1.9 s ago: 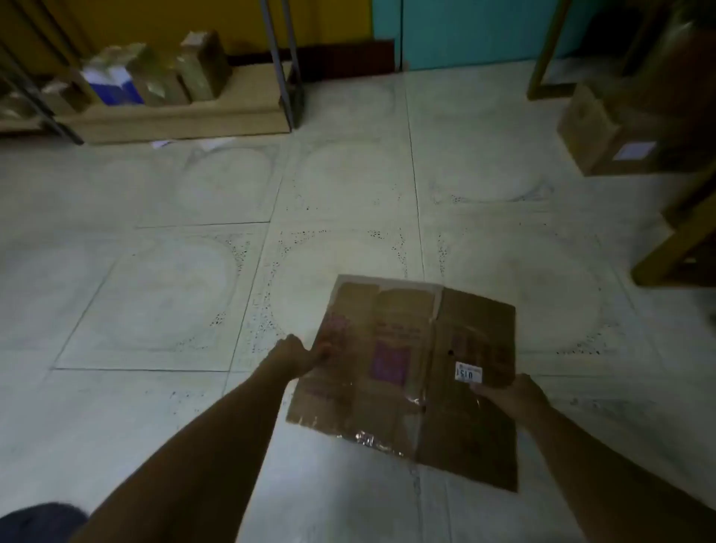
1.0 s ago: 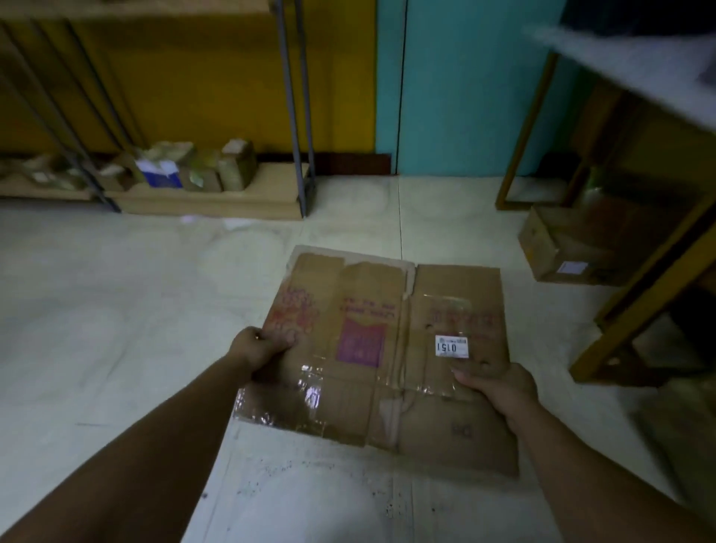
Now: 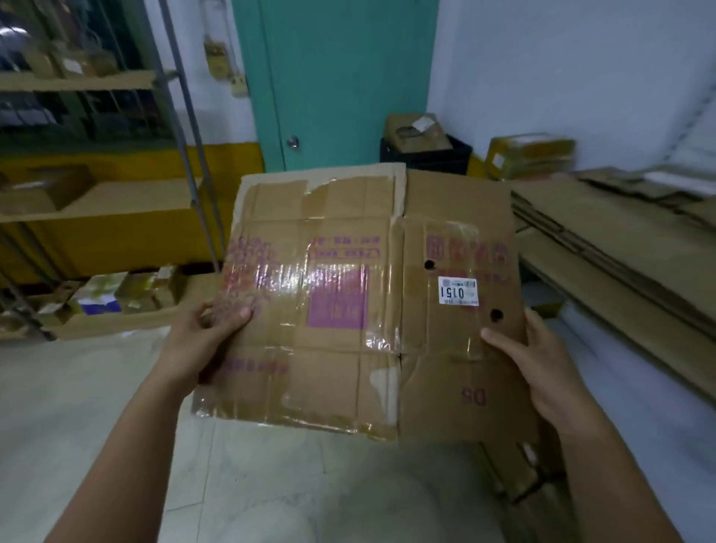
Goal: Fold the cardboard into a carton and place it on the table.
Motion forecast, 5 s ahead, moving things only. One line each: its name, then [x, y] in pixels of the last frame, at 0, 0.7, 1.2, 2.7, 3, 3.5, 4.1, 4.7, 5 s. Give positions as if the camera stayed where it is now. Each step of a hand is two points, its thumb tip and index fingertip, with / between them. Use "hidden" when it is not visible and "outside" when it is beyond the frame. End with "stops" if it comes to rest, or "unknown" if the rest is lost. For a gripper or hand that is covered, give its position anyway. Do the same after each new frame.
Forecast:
brown cardboard carton with purple print: [369, 302] [533, 431] hidden hidden hidden hidden hidden hidden hidden
left hand: [248, 309]/[236, 301] [429, 339]/[432, 324] outside unknown
right hand: [482, 329]/[492, 304] outside unknown

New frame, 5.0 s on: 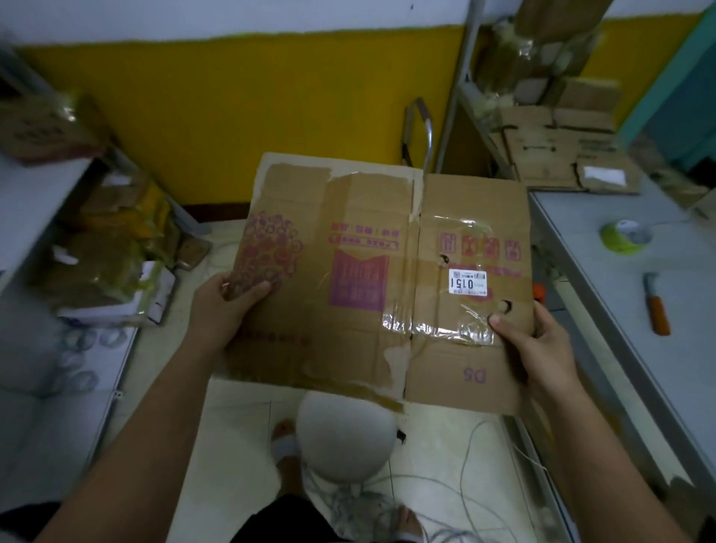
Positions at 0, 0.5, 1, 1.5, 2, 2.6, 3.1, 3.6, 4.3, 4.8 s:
brown cardboard carton with purple print: [380, 283] [386, 217] [512, 186] [597, 173] outside outside outside outside outside outside
left hand: [268, 281]/[254, 273] [303, 199]/[296, 197] [421, 165]/[406, 162] [498, 152]/[481, 147] [652, 120]/[636, 118] outside outside outside outside outside
right hand: [492, 319]/[505, 297] [469, 262]/[492, 255] [602, 230]/[618, 219] [701, 219]/outside outside outside outside outside outside outside

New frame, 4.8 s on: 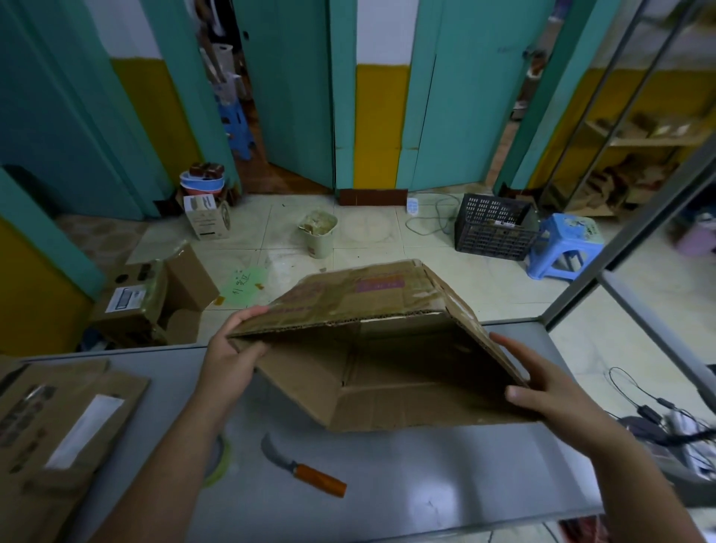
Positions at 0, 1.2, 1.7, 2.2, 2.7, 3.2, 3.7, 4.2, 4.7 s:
brown cardboard carton with purple print: [380, 349] [400, 318] [417, 318] [415, 312] [406, 316] [405, 320] [398, 327] [396, 321] [402, 336]
left hand: [266, 346]/[270, 308] [278, 267]/[284, 221] [293, 272]/[291, 231] [289, 278]/[310, 236] [286, 220]/[303, 219] [329, 275]/[310, 235] [331, 284]/[283, 210] [314, 271]/[302, 238] [333, 290]/[340, 268]
right hand: [500, 384]/[493, 335] [518, 330]/[563, 242] [483, 243]/[490, 235] [455, 230]/[477, 190] [434, 407]/[426, 390] [473, 391]/[492, 340] [470, 404]/[503, 311] [512, 332]/[487, 339] [487, 300]/[468, 333]

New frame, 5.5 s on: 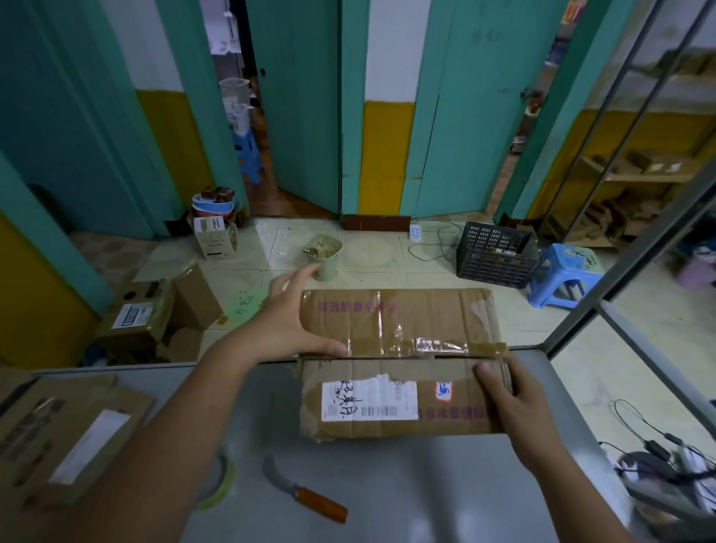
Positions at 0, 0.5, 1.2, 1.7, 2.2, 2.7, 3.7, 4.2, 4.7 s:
brown cardboard carton with purple print: [401, 360] [393, 330] [384, 362] [383, 360] [406, 383] [431, 386] [420, 399] stops
left hand: [346, 355]/[326, 271] [346, 387]/[319, 321] [323, 370]/[308, 347] [320, 397]/[312, 387] [332, 476]/[321, 418] [318, 386]/[316, 372] [337, 349]/[338, 335] [379, 359]/[369, 323] [384, 395]/[363, 346]
right hand: [486, 363]/[478, 350] [467, 397]/[465, 372] [455, 379]/[446, 386] [457, 402]/[447, 403] [458, 501]/[460, 456] [502, 483]/[487, 461] [483, 414]/[504, 383] [474, 414]/[511, 372] [477, 400]/[480, 368]

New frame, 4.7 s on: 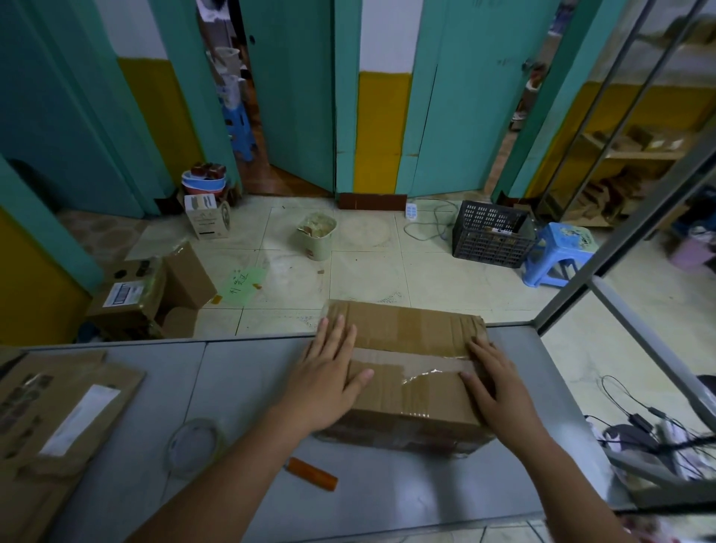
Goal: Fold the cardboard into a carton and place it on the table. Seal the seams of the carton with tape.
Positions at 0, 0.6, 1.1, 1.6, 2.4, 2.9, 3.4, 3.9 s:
brown cardboard carton with purple print: [405, 375] [402, 370] [422, 367] stops
yellow-green tape roll: [195, 447] [195, 447] [181, 452] [169, 456] [164, 409] [236, 343] [299, 341] [309, 348]
left hand: [372, 368]/[352, 320] [363, 370]/[351, 321] [225, 401]/[208, 371] [162, 485]/[125, 470] [155, 416]/[168, 414] [222, 335]/[234, 341] [281, 325]/[299, 320] [339, 391]/[345, 364]
right hand: [464, 372]/[468, 342] [450, 348]/[448, 323] [285, 352]/[282, 316] [189, 445]/[203, 409] [188, 416]/[193, 385] [285, 334]/[276, 321] [347, 330]/[343, 324] [353, 331]/[345, 319]

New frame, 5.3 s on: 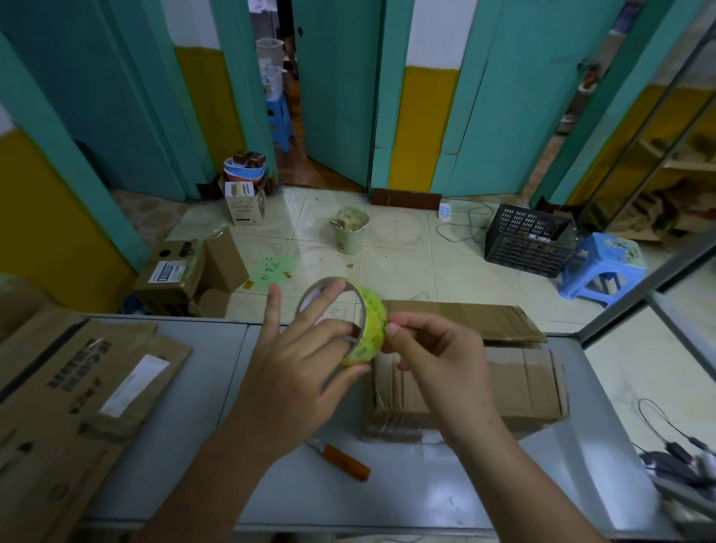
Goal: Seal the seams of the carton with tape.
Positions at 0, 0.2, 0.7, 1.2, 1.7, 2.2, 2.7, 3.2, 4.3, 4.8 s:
yellow-green tape roll: [342, 321] [343, 327] [345, 336] [348, 338] [345, 334] [353, 338] [345, 331] [346, 329] [352, 332] [351, 326]
left hand: [361, 357]/[346, 348] [365, 363]/[347, 359] [368, 373]/[345, 373] [368, 376]/[345, 376] [366, 371]/[344, 371] [371, 380]/[346, 380] [367, 372]/[340, 374] [357, 363]/[354, 365] [374, 378]/[349, 379] [372, 372]/[353, 374]
right hand: [390, 329]/[388, 319] [389, 330]/[387, 320] [395, 334]/[388, 337] [396, 335]/[388, 345] [393, 338]/[384, 317] [401, 337]/[401, 339] [413, 333]/[415, 343] [402, 330]/[396, 319] [396, 338]/[390, 309] [393, 340]/[389, 305]

